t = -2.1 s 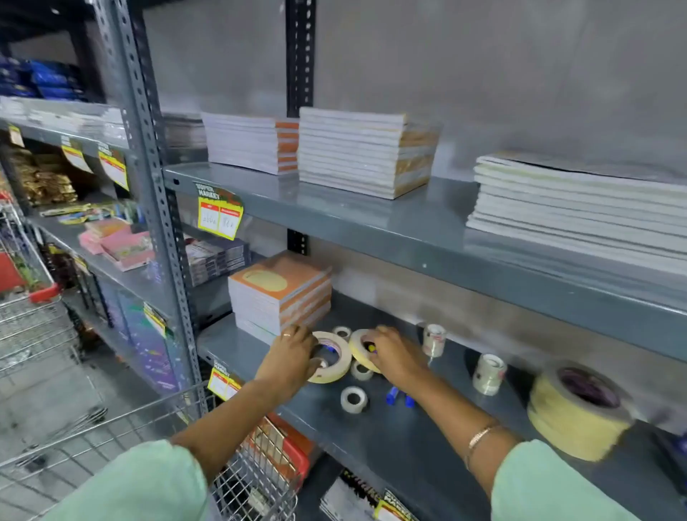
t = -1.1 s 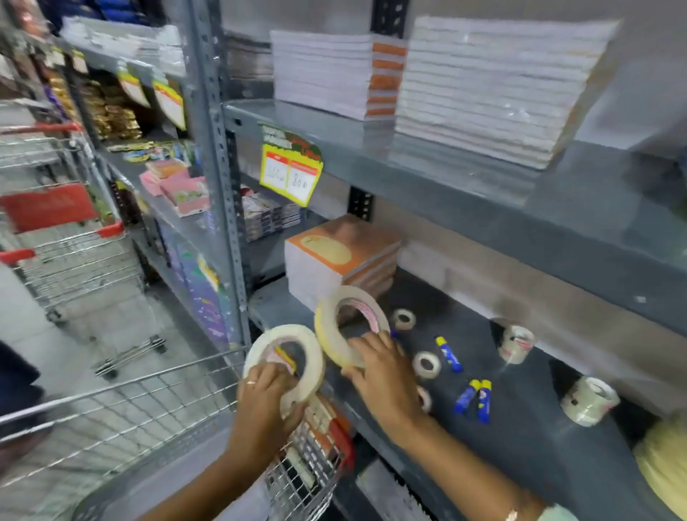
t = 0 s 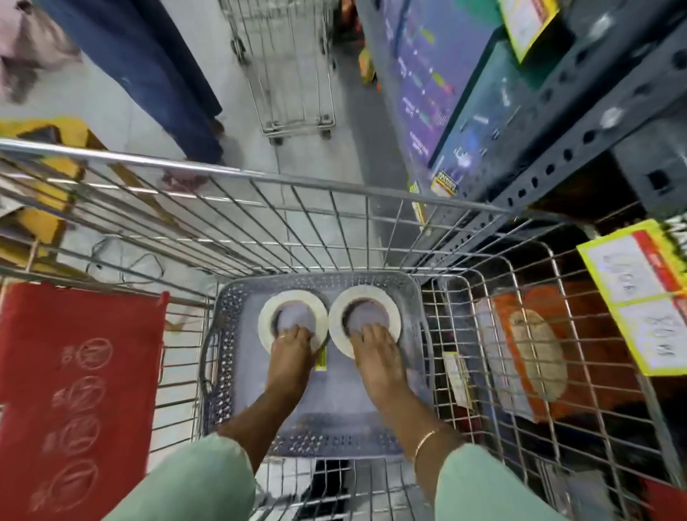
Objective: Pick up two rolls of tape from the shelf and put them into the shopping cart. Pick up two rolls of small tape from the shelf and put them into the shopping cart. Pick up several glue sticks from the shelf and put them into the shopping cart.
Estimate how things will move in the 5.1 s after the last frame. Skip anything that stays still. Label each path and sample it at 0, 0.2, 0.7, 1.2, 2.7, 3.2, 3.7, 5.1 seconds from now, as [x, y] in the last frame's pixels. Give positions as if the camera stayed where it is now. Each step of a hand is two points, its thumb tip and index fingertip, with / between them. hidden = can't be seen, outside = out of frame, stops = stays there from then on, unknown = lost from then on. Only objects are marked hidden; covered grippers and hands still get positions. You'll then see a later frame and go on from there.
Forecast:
large masking tape roll: [293, 321] [292, 324] [288, 338] stops
large masking tape roll: [364, 320] [363, 325] [369, 336] stops
small clear tape roll: hidden hidden hidden outside hidden [459, 345] hidden hidden
small clear tape roll: outside outside outside outside hidden [461, 368] hidden hidden
left hand: [307, 375]/[304, 360] [318, 351]/[307, 336] outside outside unknown
right hand: [362, 386]/[358, 361] [365, 379]/[361, 351] outside outside outside [465, 379]/[434, 332] [369, 397]/[371, 380] outside

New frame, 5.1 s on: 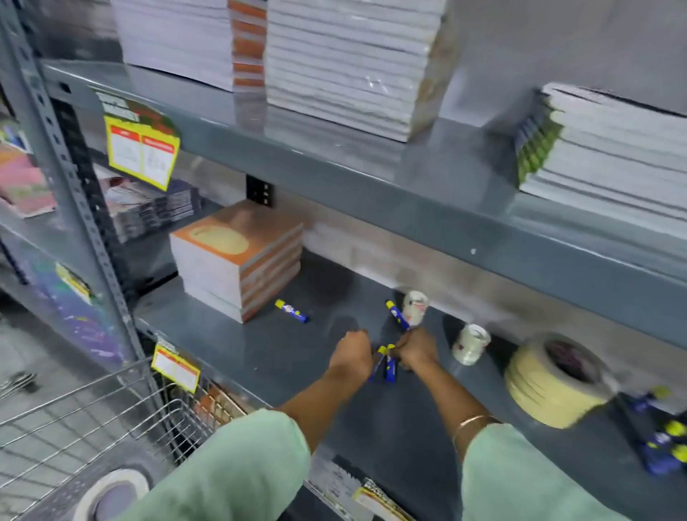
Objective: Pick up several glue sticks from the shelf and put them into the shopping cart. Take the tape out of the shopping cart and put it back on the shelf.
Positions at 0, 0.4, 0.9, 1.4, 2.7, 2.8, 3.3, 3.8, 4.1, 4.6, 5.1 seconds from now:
blue glue stick with yellow cap: [378, 360] [373, 349] [162, 374] outside outside stops
blue glue stick with yellow cap: [391, 363] [390, 357] [179, 355] outside outside stops
blue glue stick with yellow cap: [292, 312] [292, 312] [292, 312] [292, 312] [292, 312] [292, 312] [299, 314] [301, 321] [297, 318] [288, 311] [82, 456]
blue glue stick with yellow cap: [398, 315] [398, 315] [398, 315] [398, 315] [398, 315] [398, 315] hidden hidden hidden [327, 304] [118, 429]
left hand: [375, 353]/[365, 351] [368, 353]/[362, 355] [168, 396]/[169, 405] outside [82, 440]/[83, 455] [149, 379]/[150, 393] [299, 302]/[291, 316] [295, 307]/[288, 315] [290, 309]/[288, 317] [296, 312]/[284, 317] [84, 468]/[73, 477]
right hand: [393, 347]/[395, 351] [386, 345]/[393, 349] [179, 361]/[175, 370] outside [109, 427]/[114, 426] [183, 368]/[187, 367] [390, 305]/[386, 303] [391, 307]/[387, 307] [390, 308]/[385, 305] [328, 309]/[340, 302] [109, 443]/[126, 440]

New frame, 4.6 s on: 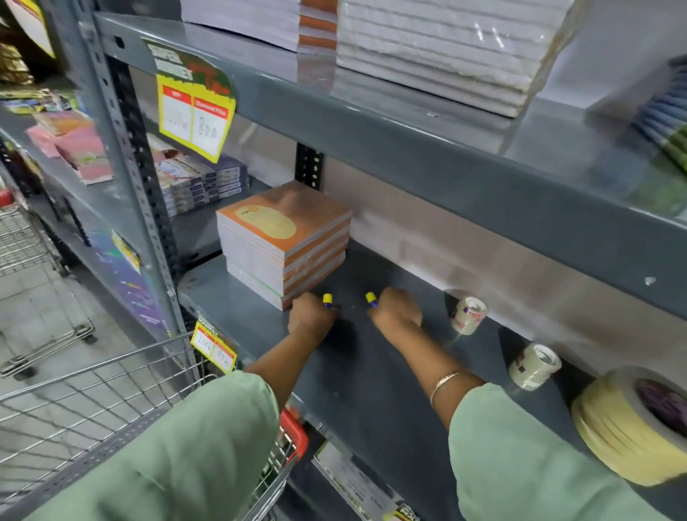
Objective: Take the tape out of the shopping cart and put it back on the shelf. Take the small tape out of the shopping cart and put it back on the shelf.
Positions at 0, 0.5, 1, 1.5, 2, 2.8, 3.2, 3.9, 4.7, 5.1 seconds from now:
large masking tape roll: outside outside outside outside outside [53, 486] [258, 371] [471, 414] [470, 417] [471, 409]
large masking tape roll: [150, 467] [150, 467] [150, 467] [150, 467] [144, 466] [136, 411] [344, 341] [591, 493] [495, 413] [486, 404]
blue glue stick with yellow cap: [328, 304] [116, 427] outside outside outside stops
blue glue stick with yellow cap: [372, 302] [150, 405] outside outside outside stops
left hand: [338, 307]/[324, 310] [120, 437]/[110, 446] outside outside outside/[84, 520] [76, 511]/[80, 510] [276, 412]/[280, 392] [478, 445]/[482, 411] [420, 373]/[416, 341] [420, 373]/[417, 339]
right hand: [372, 307]/[385, 301] [145, 416]/[161, 415] outside outside [145, 491]/[145, 475] [143, 446]/[140, 424] [333, 385]/[336, 370] [538, 490]/[559, 461] [461, 429]/[470, 399] [461, 426]/[464, 394]

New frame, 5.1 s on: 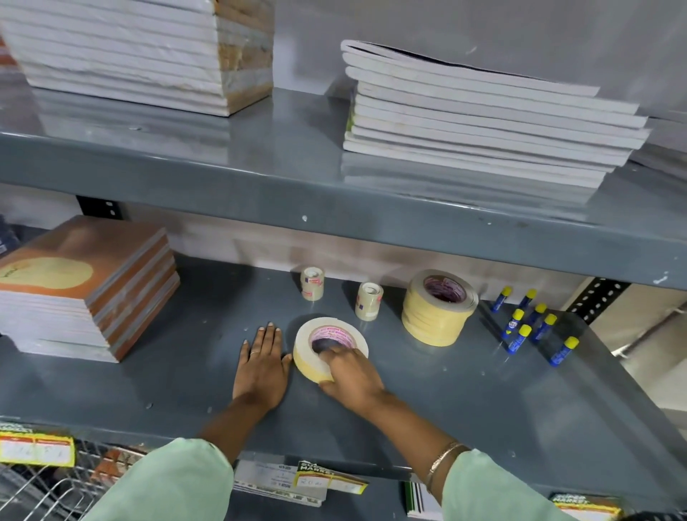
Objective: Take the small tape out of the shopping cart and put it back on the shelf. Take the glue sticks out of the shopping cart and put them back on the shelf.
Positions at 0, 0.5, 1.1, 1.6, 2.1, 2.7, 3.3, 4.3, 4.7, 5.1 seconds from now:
large masking tape roll: [327, 356] [443, 295] [444, 294] stops
large masking tape roll: [331, 346] [447, 281] stops
small clear tape roll: outside outside outside outside outside hidden hidden [285, 369] stops
small clear tape roll: outside outside outside outside outside hidden hidden [332, 367] [330, 345] [307, 260]
small clear tape roll: hidden hidden hidden hidden hidden hidden hidden hidden [330, 352] [303, 268]
left hand: [286, 349]/[275, 323] [287, 348]/[276, 322] [288, 348]/[276, 324] [235, 355]/[224, 340] outside outside outside [298, 378]/[278, 335] [249, 361]/[235, 331] [243, 361]/[233, 327]
right hand: [326, 373]/[323, 347] [429, 301]/[436, 275] [425, 312]/[436, 277] [253, 278]/[257, 264] outside outside outside [330, 380]/[330, 334] [336, 360]/[330, 333] [311, 274]/[311, 257]

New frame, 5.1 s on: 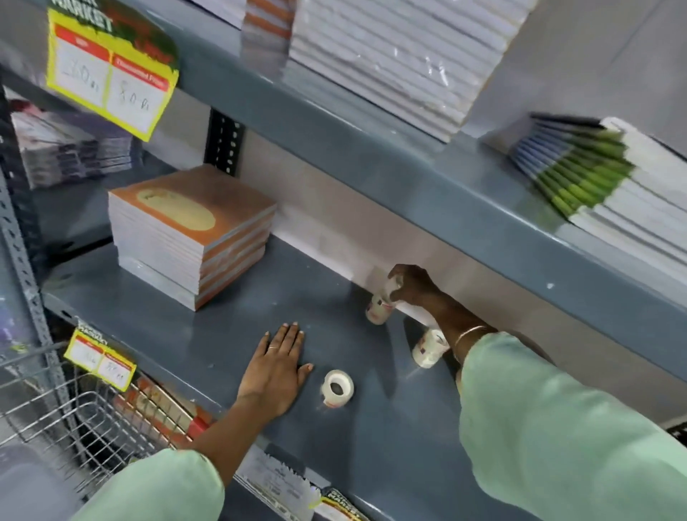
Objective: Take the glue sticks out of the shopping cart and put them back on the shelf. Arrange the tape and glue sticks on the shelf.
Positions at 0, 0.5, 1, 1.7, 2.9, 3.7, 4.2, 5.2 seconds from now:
small clear tape roll: [337, 387] [337, 387] [337, 387] [335, 385] [437, 331] hidden hidden hidden
small clear tape roll: [335, 396] [335, 396] [335, 396] [333, 395] [432, 339] hidden hidden hidden
left hand: [311, 362]/[302, 321] [312, 360]/[304, 320] [313, 359]/[304, 320] [316, 357]/[303, 322] [314, 361]/[302, 323] [265, 341]/[252, 324] outside outside
right hand: [392, 301]/[395, 284] [378, 301]/[379, 282] [383, 309]/[382, 283] [323, 398]/[319, 368] [432, 349]/[429, 326] [339, 276]/[336, 265] outside outside

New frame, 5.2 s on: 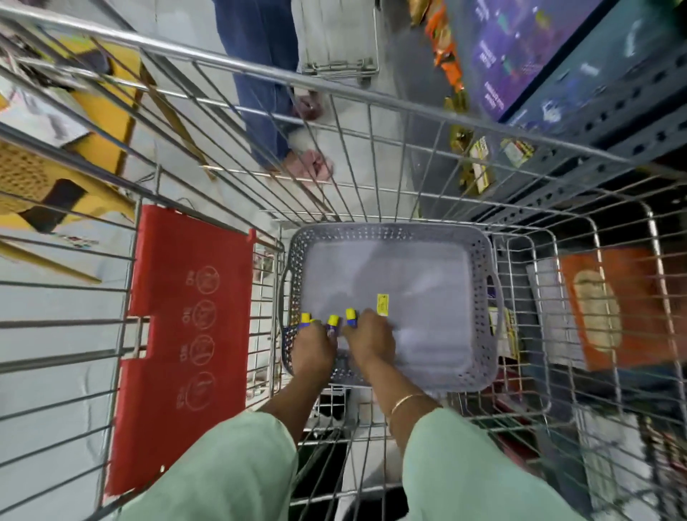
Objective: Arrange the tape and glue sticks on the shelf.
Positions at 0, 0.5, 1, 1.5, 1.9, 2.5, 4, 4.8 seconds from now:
blue glue stick with yellow cap: [305, 321] hidden hidden hidden hidden hidden hidden [330, 310]
blue glue stick with yellow cap: hidden hidden hidden hidden hidden hidden [314, 339] [372, 301]
blue glue stick with yellow cap: [333, 328] [585, 256] hidden hidden hidden hidden hidden hidden
blue glue stick with yellow cap: [351, 320] outside hidden hidden hidden hidden hidden hidden
left hand: [336, 324]/[325, 338] [575, 262]/[553, 260] unknown
right hand: [350, 320]/[361, 321] outside unknown

